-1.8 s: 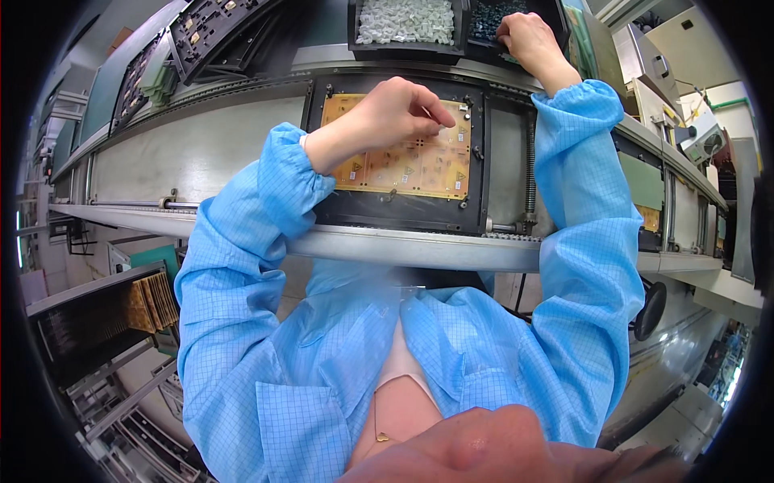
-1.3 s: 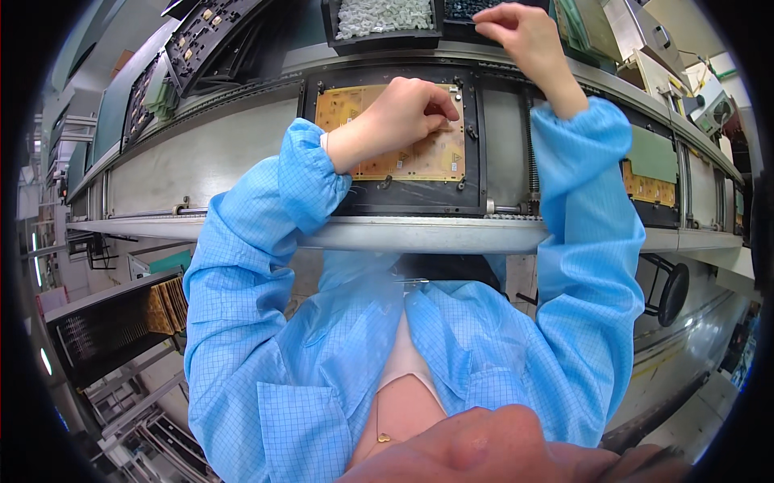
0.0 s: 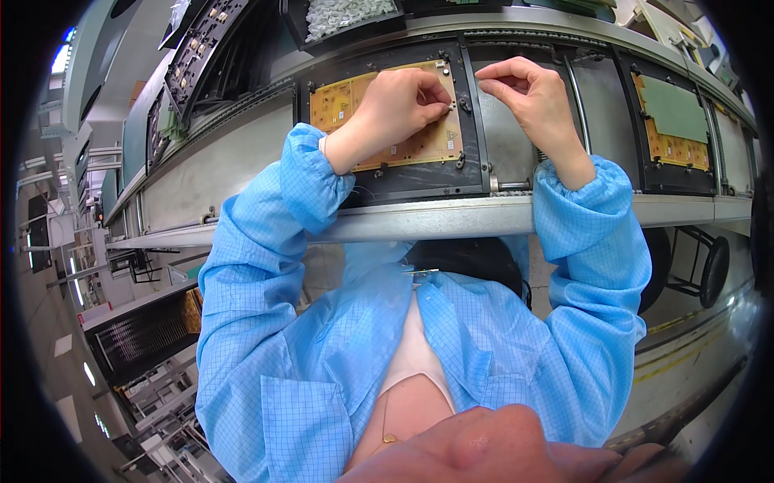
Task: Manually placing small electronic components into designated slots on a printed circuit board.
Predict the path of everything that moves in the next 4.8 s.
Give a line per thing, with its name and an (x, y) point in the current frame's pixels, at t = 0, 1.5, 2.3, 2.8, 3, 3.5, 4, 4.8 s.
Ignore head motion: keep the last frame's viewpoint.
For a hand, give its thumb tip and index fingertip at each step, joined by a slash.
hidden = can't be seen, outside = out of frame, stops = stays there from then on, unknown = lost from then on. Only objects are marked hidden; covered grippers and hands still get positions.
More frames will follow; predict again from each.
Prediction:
small white connector: (452, 105) (497, 103) stops
small white connector: hidden hidden hidden (420, 73) (413, 73) (434, 64) hidden hidden
small dark capacitor: (478, 80) (484, 107) (500, 111) stops
left hand: (444, 107)/(444, 101) outside (389, 34)/(396, 24) (418, 79)/(427, 70) (417, 76)/(424, 71) (429, 69)/(435, 59) (438, 63)/(446, 47) (434, 61)/(435, 57)
right hand: (484, 83)/(480, 73) (516, 111)/(501, 91) (512, 87)/(494, 71) outside outside outside outside (488, 30)/(483, 23)

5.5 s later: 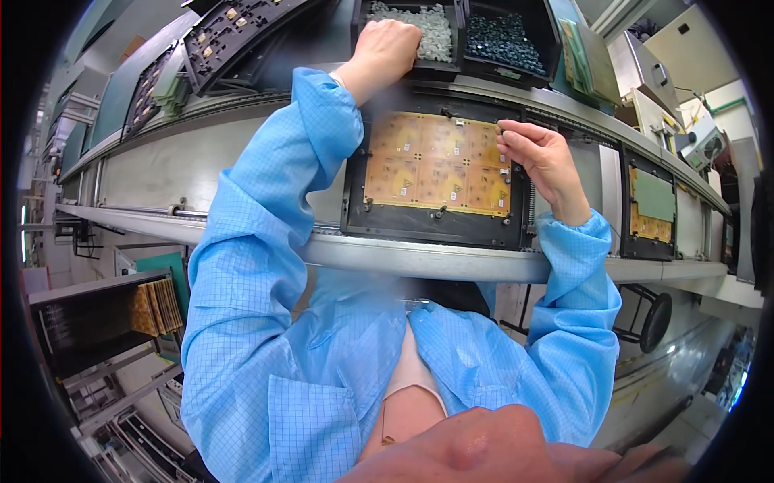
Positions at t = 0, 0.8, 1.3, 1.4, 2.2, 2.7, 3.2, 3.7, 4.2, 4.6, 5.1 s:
small white connector: hidden hidden hidden hidden (466, 152) (490, 167) (493, 168) (486, 169) stops
small dark capacitor: (499, 130) (485, 129) (485, 130) (484, 131) (519, 138) hidden hidden hidden hidden hidden hidden
small dark capacitor: hidden hidden hidden hidden hidden (502, 112) (511, 138) (505, 170) (494, 175) stops
left hand: (412, 47)/(407, 45) (430, 37)/(429, 38) (429, 34)/(433, 31) (429, 39)/(432, 35) (456, 148)/(464, 143) (468, 160)/(471, 152) (470, 162)/(471, 156) (418, 43)/(414, 43) (430, 31)/(427, 31) (435, 29)/(437, 29) (437, 47)/(434, 40)
right hand: (509, 133)/(499, 122) (498, 127)/(494, 111) (497, 129)/(494, 114) (493, 127)/(491, 114) (500, 39)/(504, 34) (501, 106)/(500, 102) (507, 134)/(505, 130) (512, 167)/(505, 160) (512, 178)/(508, 171) (512, 178)/(508, 170) (506, 176)/(507, 170)

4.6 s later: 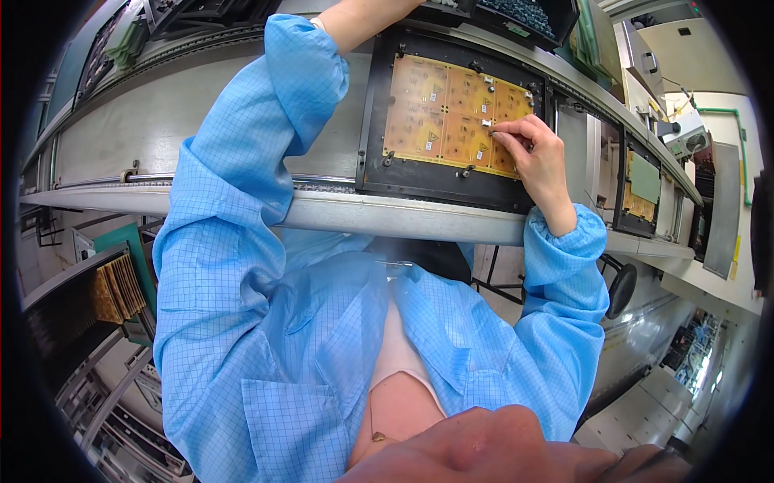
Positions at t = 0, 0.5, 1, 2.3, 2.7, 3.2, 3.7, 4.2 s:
small white connector: hidden hidden (445, 81) (470, 75) stops
small dark capacitor: (491, 130) (490, 128) (506, 138) stops
left hand: outside outside (438, 81)/(438, 73) (455, 3)/outside outside outside outside (434, 21)/(439, 11)
right hand: (502, 135)/(498, 126) (496, 132)/(498, 126) (510, 12)/(517, 9) (492, 86)/(480, 79) (491, 85)/(483, 82) (484, 85)/(483, 80) stops

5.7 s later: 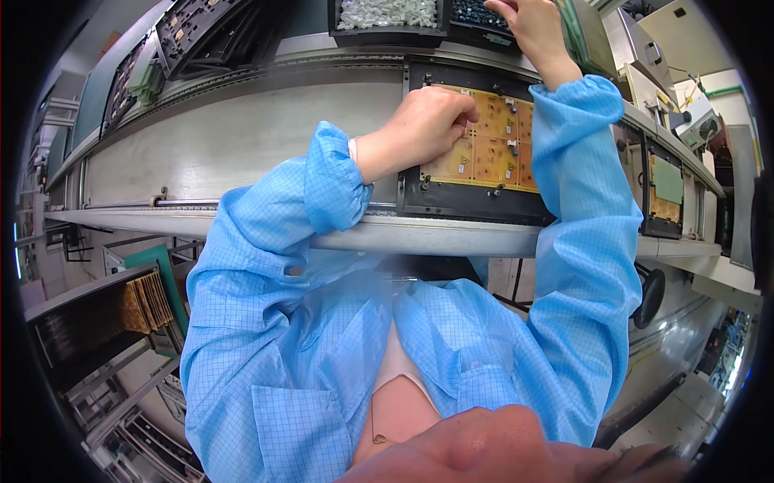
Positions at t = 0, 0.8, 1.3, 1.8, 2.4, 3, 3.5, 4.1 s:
small dark capacitor: hidden (512, 132) (504, 131) (485, 143) (495, 144) (496, 142) (488, 147) (488, 147)
left hand: (464, 125)/(471, 116) (469, 135)/(477, 127) (468, 132)/(473, 125) (464, 112)/(466, 108) (442, 102)/(445, 98) (448, 114)/(447, 110) (407, 160)/(421, 159) (255, 150)/(278, 140)
right hand: (493, 4)/(500, 9) (522, 132)/(509, 120) (509, 130)/(501, 125) (494, 146)/(489, 138) (504, 145)/(501, 139) (503, 143)/(508, 137) (513, 139)/(513, 135) (538, 94)/(520, 105)

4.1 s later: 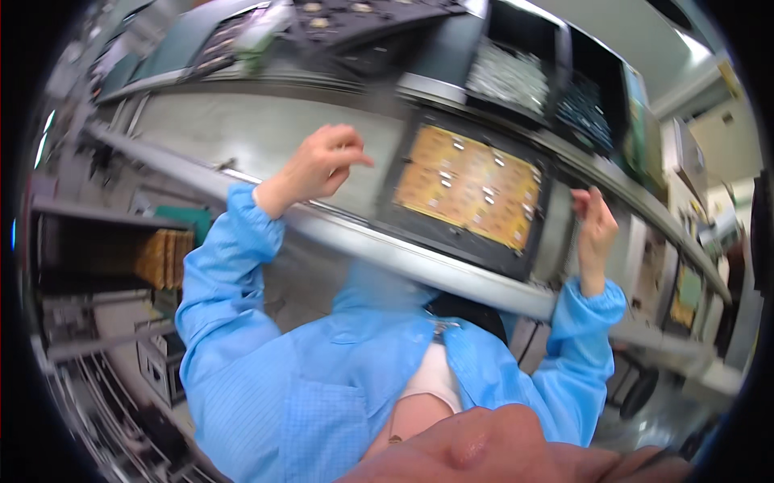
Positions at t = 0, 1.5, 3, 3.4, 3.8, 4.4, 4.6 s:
yellow circuit board panel: (469, 186) (469, 186) (469, 186) (469, 186) (477, 188) (568, 207) (606, 214)
black carrier tray: (467, 193) (467, 193) (467, 193) (467, 193) (474, 189) (560, 219) (593, 225)
green cover plate: hidden (639, 224) (518, 160) (509, 146) (597, 313) stops
left hand: (340, 162)/(367, 162) (427, 181)/(463, 134) (430, 189)/(459, 140) (431, 187)/(458, 136) (390, 157)/(391, 138) (194, 231)/(188, 228) (175, 245)/(161, 247)
right hand: (595, 190)/(576, 195) (575, 189)/(555, 193) (561, 193)/(548, 202) (564, 191)/(549, 201) (407, 230)/(410, 207) (482, 229)/(492, 229) (539, 232)/(551, 239)

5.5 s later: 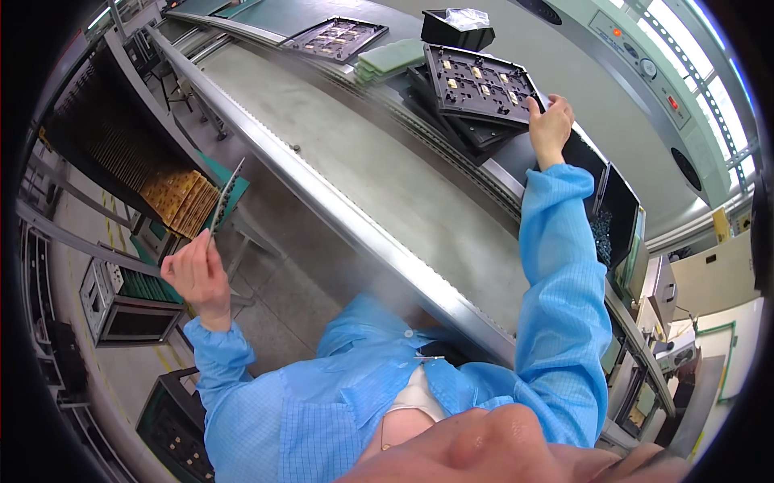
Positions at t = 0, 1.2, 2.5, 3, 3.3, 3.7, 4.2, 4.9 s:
yellow circuit board panel: (226, 197) (287, 145) (536, 245) (507, 255) (495, 259) (491, 263) (498, 263) (499, 262)
black carrier tray: (484, 87) (498, 269) stops
left hand: (207, 241)/(204, 231) (220, 198)/(216, 191) (490, 292)/(507, 282) (419, 196)/(447, 194) (435, 213)/(459, 209) (455, 233)/(465, 214) (462, 238)/(473, 218) (432, 260)/(437, 247)
right hand: (530, 95)/(556, 95) (557, 309)/(547, 310) (570, 250)/(565, 234) (520, 233)/(512, 223) (510, 238)/(511, 223) (507, 243)/(515, 228) (523, 292)/(538, 277) (522, 338)/(531, 327)

